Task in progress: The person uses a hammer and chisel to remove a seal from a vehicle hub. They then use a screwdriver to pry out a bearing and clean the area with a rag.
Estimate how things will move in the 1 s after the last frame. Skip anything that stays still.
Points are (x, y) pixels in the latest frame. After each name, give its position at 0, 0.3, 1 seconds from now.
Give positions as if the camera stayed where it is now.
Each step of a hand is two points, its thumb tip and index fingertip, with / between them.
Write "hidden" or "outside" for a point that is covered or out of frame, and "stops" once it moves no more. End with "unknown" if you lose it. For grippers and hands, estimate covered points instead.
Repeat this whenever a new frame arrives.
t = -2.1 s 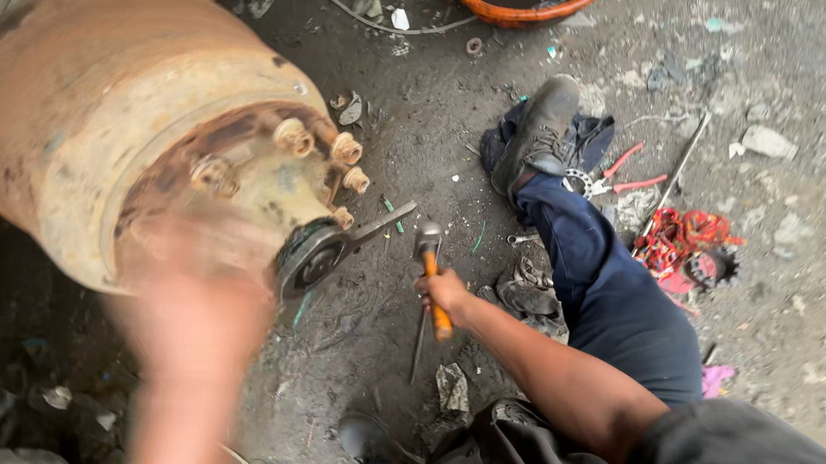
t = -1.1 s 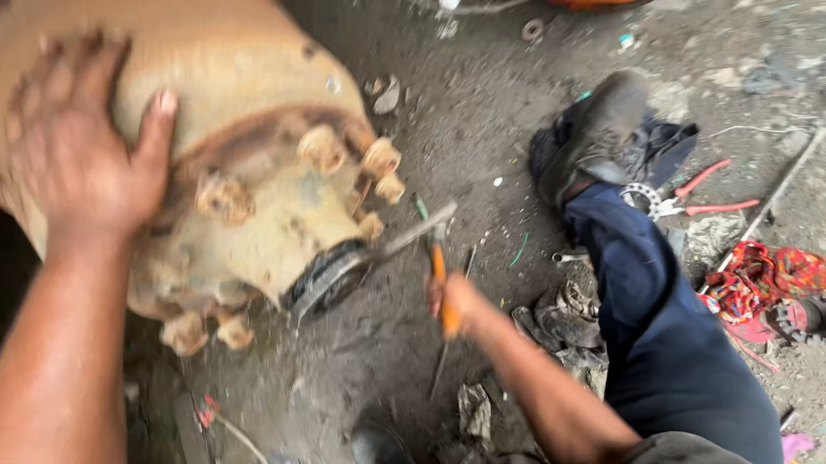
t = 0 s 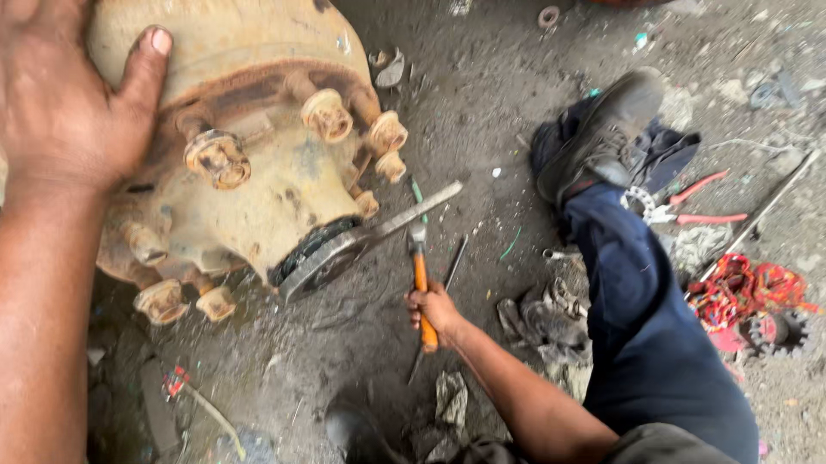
hammer with orange wooden handle: (421, 281) (436, 251) (429, 284)
left hand: (143, 82)/(102, 23) (132, 72)/(85, 34) (134, 85)/(67, 49)
right hand: (412, 298)/(415, 294) (427, 271)/(429, 270) (417, 296)/(420, 296)

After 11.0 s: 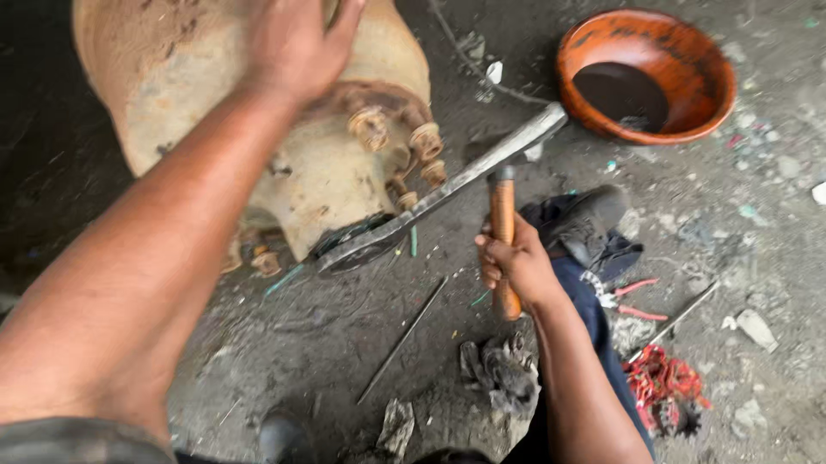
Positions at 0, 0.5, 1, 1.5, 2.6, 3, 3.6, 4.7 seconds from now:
hammer with orange wooden handle: (503, 229) (518, 267) (474, 300) (499, 354) (476, 332) stops
large steel ring wrench: (432, 202) (450, 171) (311, 227) (315, 271) (406, 271) (428, 277) (358, 209) (416, 261)
left hand: (363, 6)/(358, 17) (542, 107)/(515, 136) (300, 114)/(320, 142) (376, 144)/(436, 143) (364, 294)/(374, 294) (415, 290)/(424, 302) (371, 263)/(323, 225) (434, 255)/(427, 255)
right hand: (478, 242)/(484, 228) (499, 272)/(503, 270) (461, 307)/(463, 311) (491, 302)/(490, 293) (370, 303)/(388, 284) (454, 244)/(448, 226) (364, 220)/(355, 203) (455, 256)/(437, 263)

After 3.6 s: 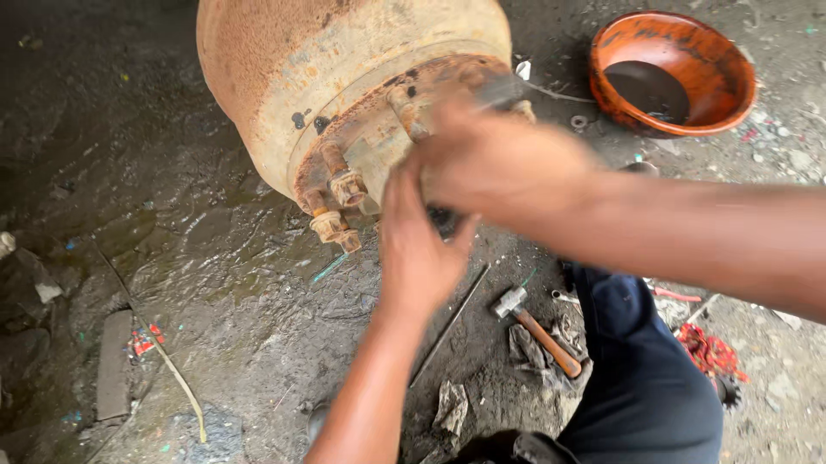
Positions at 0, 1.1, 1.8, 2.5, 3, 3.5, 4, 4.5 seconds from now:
large steel ring wrench: (458, 161) (449, 237) (506, 115) (434, 253) (465, 214) (337, 230) (428, 246) (489, 165)
left hand: (479, 212)/(434, 170) (473, 230)/(463, 231) (427, 192)/(442, 194) (430, 256)/(427, 252) (479, 234)/(474, 224) (124, 320)/(152, 243) (410, 260)/(406, 253) (501, 260)/(495, 241)
right hand: (483, 167)/(474, 150) (494, 233)/(470, 240) (525, 88)/(534, 72) (442, 248)/(410, 264) (520, 183)/(499, 182) (276, 266)/(284, 230) (449, 242)/(417, 253) (560, 118)/(537, 127)

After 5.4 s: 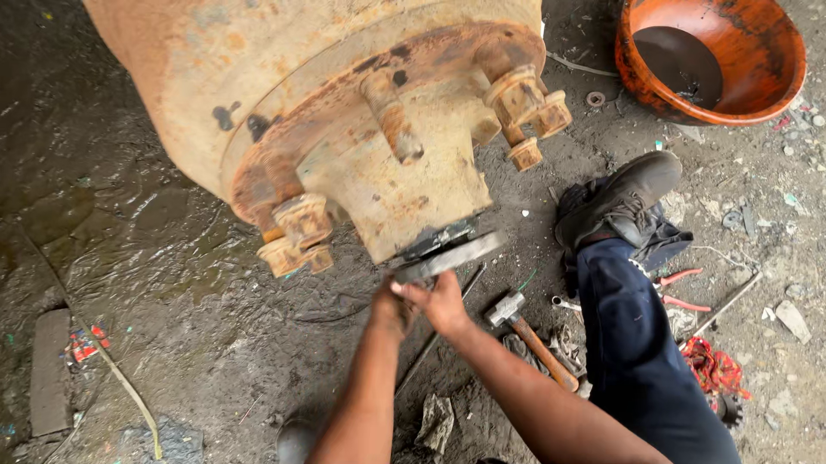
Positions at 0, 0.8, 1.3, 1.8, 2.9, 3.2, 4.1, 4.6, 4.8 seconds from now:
large steel ring wrench: (436, 264) (487, 330) (402, 284) (470, 271) (405, 270) (388, 270) (454, 306) (497, 441) outside
left hand: (396, 274)/(407, 277) (501, 316)/(440, 281) (353, 288)/(368, 278) (451, 318)/(451, 334) unknown
right hand: (402, 294)/(409, 281) (476, 271)/(413, 296) (540, 288)/(535, 266) (475, 261)/(483, 256) (503, 314)/(564, 266) (400, 323)/(416, 284) (498, 255)/(494, 229) (601, 377)/(590, 341) (670, 393)/(663, 368)

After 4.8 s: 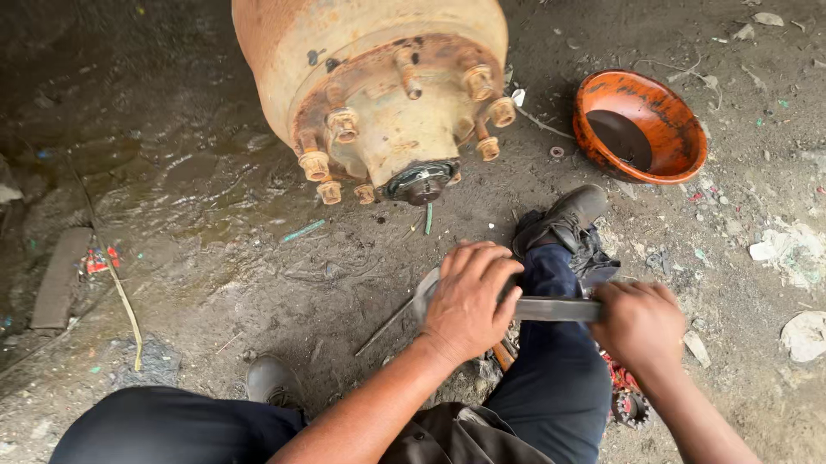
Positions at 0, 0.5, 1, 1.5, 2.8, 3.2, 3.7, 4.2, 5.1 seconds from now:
large steel ring wrench: (516, 307) (682, 390) outside (557, 449) hidden hidden outside stops
left hand: (517, 291)/(514, 264) (405, 265)/(404, 259) (317, 260)/(307, 250) (363, 214)/(350, 218) (434, 320)/(407, 311) (369, 302)/(349, 273) (307, 302)/(300, 270) (329, 314)/(324, 281) (388, 333)/(386, 297)
right hand: (601, 312)/(597, 294) outside outside (575, 461)/outside (464, 216)/(465, 206) (481, 315)/(487, 311) (604, 433)/(605, 428) (550, 356)/(582, 362) outside

